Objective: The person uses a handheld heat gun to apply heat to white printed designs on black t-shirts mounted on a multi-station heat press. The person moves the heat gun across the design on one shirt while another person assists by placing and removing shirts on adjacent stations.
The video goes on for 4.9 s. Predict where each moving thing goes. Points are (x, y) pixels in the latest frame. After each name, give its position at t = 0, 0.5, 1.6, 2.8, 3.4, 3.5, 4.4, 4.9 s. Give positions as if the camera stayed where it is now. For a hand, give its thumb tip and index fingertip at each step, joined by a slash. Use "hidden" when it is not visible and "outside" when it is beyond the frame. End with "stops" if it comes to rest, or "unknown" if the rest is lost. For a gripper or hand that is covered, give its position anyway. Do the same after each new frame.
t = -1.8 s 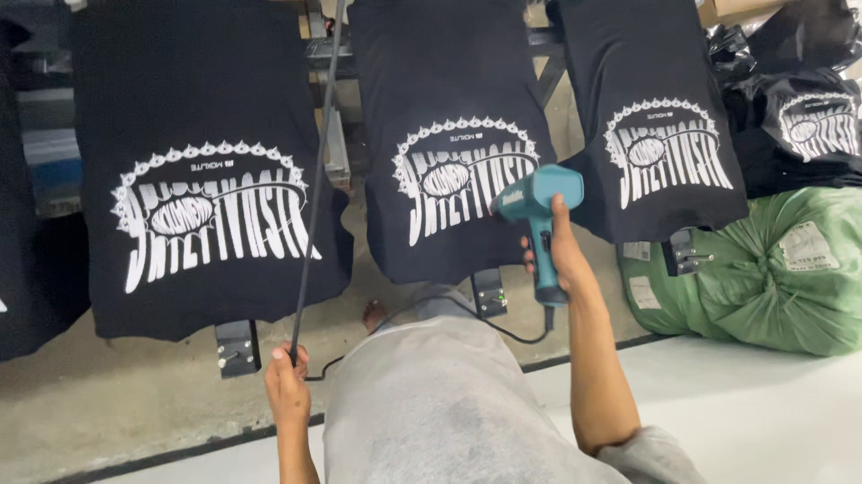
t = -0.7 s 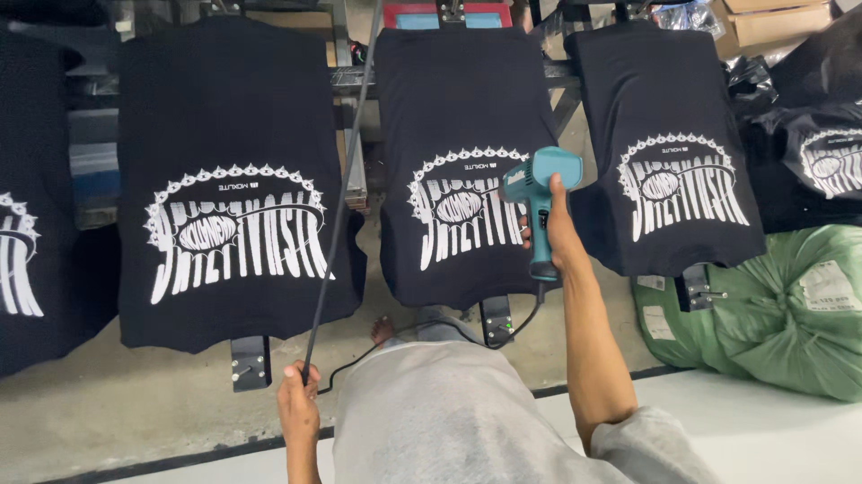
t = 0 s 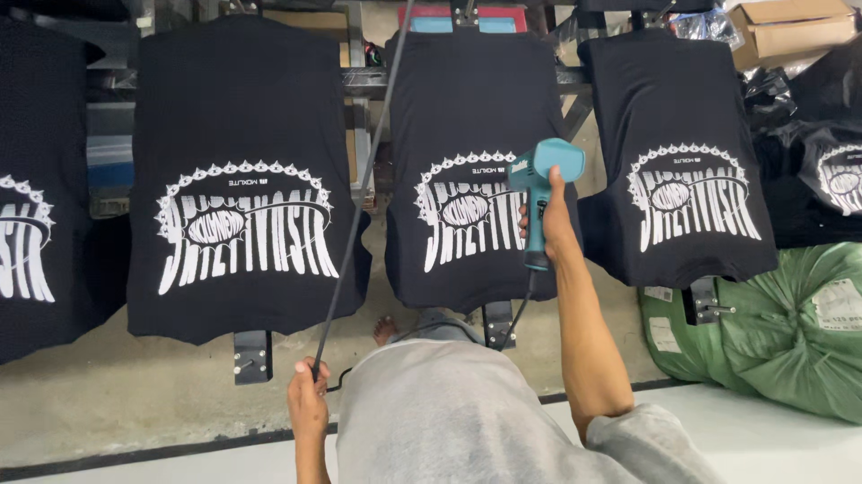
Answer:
teal heat gun: (543, 186) (539, 196) (537, 228) (533, 249) (527, 228) (524, 222) (520, 185) (513, 186)
right hand: (557, 173)/(526, 207) (554, 183)/(524, 214) (558, 214)/(524, 247) (550, 237)/(519, 270) (545, 216)/(514, 249) (541, 208)/(511, 243) (537, 172)/(506, 205) (531, 172)/(500, 210)

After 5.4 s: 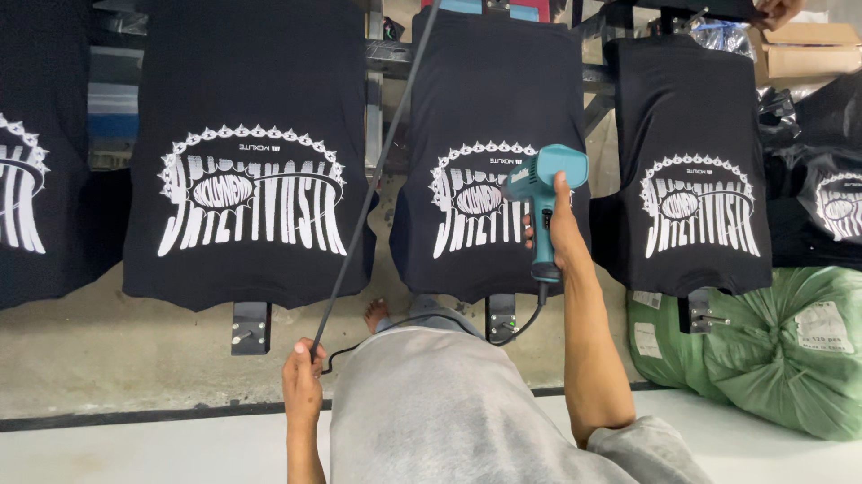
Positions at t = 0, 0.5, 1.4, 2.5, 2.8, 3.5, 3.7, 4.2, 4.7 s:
teal heat gun: (545, 192) (547, 219) (535, 247) (538, 219) (535, 219) (539, 208) (537, 203) (539, 189) (539, 177)
right hand: (565, 180)/(526, 210) (563, 206)/(530, 239) (554, 236)/(520, 272) (557, 208)/(522, 237) (554, 209)/(520, 240) (565, 196)/(520, 224) (558, 192)/(523, 223) (559, 176)/(522, 208) (559, 165)/(519, 200)

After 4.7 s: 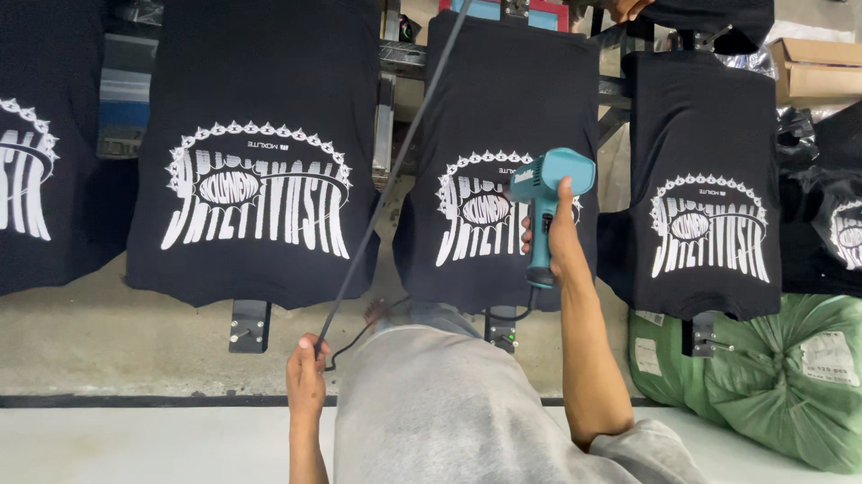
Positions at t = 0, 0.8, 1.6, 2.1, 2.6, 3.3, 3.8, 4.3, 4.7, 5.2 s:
teal heat gun: (550, 196) (535, 185) (536, 201) (539, 214) (534, 225) (524, 191) (518, 193) (507, 193) (516, 201) (503, 189)
black power cord: (333, 312) (331, 315) (332, 317) (330, 320) (331, 321) (331, 324) stops
left hand: (302, 347)/(330, 365) (298, 354)/(327, 369) (300, 355)/(328, 371) (299, 357)/(327, 373) (299, 360)/(327, 375) (298, 364)/(326, 379) stops
right hand: (571, 186)/(528, 217) (556, 173)/(514, 204) (554, 188)/(518, 225) (561, 204)/(521, 236) (555, 213)/(518, 245) (552, 182)/(503, 203) (542, 182)/(497, 210) (529, 183)/(488, 213) (535, 190)/(498, 223) (527, 179)/(483, 206)

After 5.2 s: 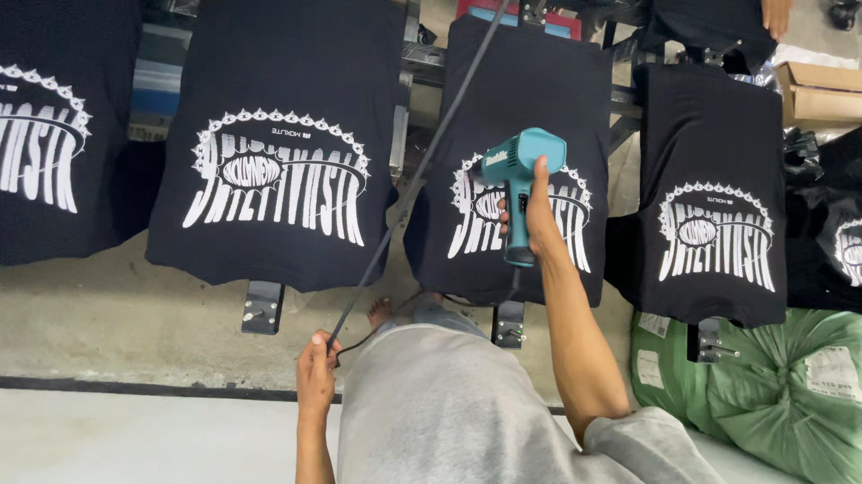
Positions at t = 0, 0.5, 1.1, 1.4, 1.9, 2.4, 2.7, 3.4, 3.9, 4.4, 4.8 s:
teal heat gun: (523, 176) (522, 190) (543, 197) (541, 203) (541, 222) (531, 205) (527, 201) (523, 203) (519, 211) (554, 229) (545, 243)
right hand: (547, 165)/(501, 193) (543, 177)/(501, 207) (569, 186)/(522, 213) (564, 193)/(520, 223) (564, 213)/(519, 236) (554, 195)/(510, 223) (545, 191)/(506, 219) (545, 191)/(504, 221) (537, 198)/(503, 233) (575, 224)/(532, 247) (570, 236)/(523, 258)

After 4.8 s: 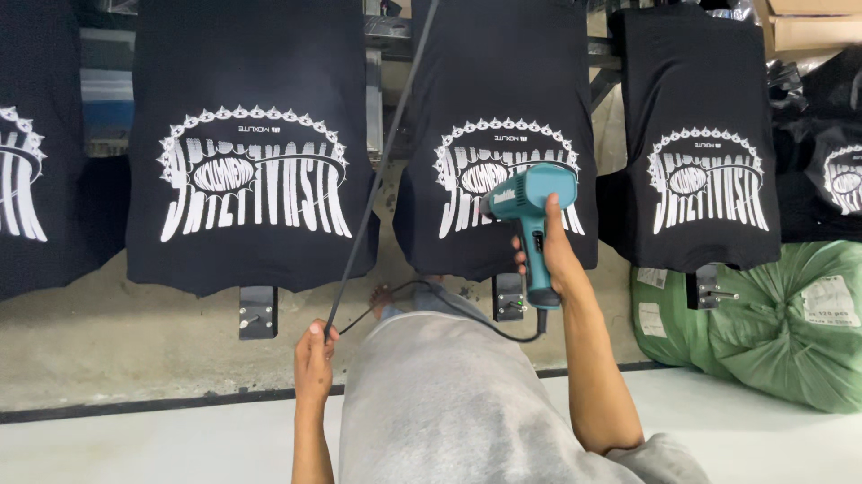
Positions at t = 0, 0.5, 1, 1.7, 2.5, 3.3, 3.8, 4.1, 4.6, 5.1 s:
teal heat gun: (533, 212) (530, 228) (531, 207) (527, 221) (513, 209) (512, 204) (504, 214) (503, 230) (499, 195) (493, 195)
right hand: (557, 202)/(513, 231) (549, 216)/(516, 254) (549, 195)/(513, 230) (545, 208)/(509, 246) (532, 198)/(499, 235) (530, 195)/(495, 231) (523, 203)/(490, 239) (517, 219)/(491, 256) (515, 185)/(483, 207) (510, 187)/(474, 219)

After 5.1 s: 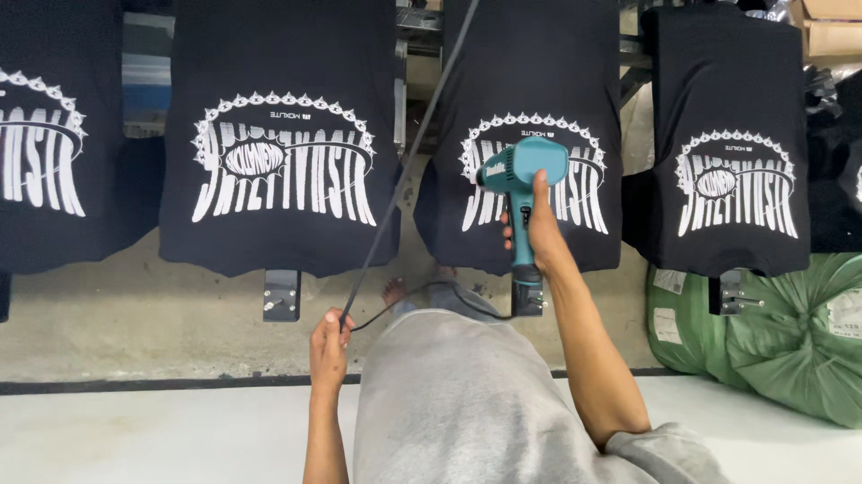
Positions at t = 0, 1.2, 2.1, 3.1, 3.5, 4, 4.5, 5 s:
teal heat gun: (524, 187) (507, 222) (511, 211) (537, 151) (532, 155) (505, 133) (500, 116) (505, 91)
black power cord: (357, 285) (358, 281) (359, 281) (266, 215) (266, 184) (269, 175) (266, 171) (263, 169)
left hand: (330, 318)/(354, 338) (330, 316)/(354, 335) (331, 316)/(355, 336) (249, 264)/(268, 276) (243, 232)/(264, 244) (241, 202)/(265, 218) (237, 197)/(262, 214) (232, 198)/(259, 210)
right hand: (542, 178)/(502, 210) (524, 217)/(499, 260) (525, 199)/(501, 244) (554, 134)/(518, 179) (556, 137)/(517, 188) (530, 118)/(489, 168) (522, 101)/(485, 144) (522, 78)/(485, 116)

